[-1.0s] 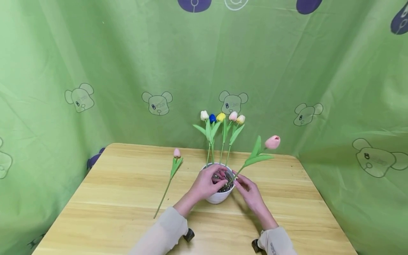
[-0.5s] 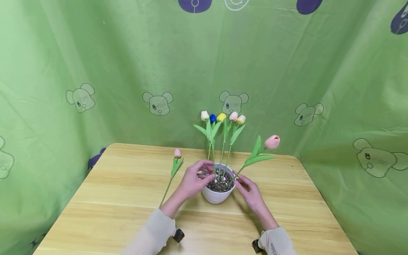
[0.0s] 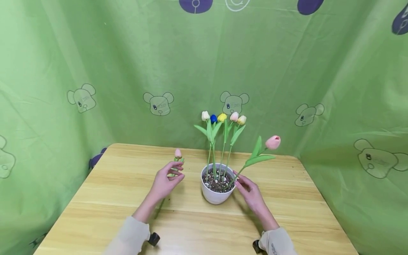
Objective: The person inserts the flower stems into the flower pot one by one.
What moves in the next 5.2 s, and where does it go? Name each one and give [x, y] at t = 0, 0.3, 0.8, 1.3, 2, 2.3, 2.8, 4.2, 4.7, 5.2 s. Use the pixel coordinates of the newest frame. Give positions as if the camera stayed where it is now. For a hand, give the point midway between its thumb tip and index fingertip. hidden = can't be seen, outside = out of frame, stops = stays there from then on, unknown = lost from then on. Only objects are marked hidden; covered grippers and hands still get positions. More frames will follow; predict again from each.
pink artificial tulip: [175, 172] [175, 172] [175, 172] [173, 176] [169, 178] [170, 176] [171, 171] [178, 155] [188, 151] [208, 146]
left hand: [194, 169] [182, 176] [180, 184] [180, 187] [177, 186] [179, 186] [179, 183] [187, 171] [197, 166] [215, 164]

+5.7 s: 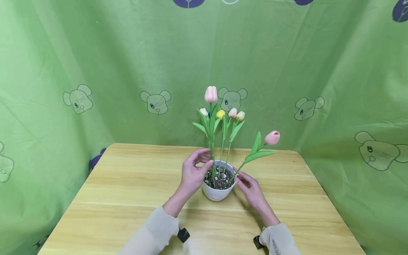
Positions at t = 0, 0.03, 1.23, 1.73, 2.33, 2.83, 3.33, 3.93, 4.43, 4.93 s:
pink artificial tulip: [211, 137] [211, 137] [214, 150] [213, 153] [213, 148] [212, 156] [211, 156] [212, 156] [212, 155] [213, 150]
left hand: [222, 156] [222, 155] [224, 169] [221, 171] [222, 170] [225, 173] stops

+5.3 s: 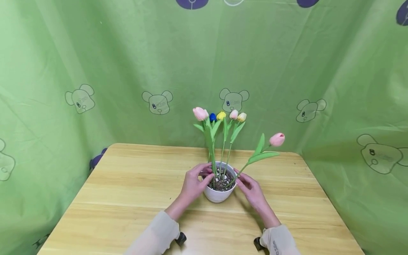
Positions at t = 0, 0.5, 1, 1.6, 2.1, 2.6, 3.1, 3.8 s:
pink artificial tulip: [211, 149] [208, 147] [206, 147] [206, 147] [204, 148] stops

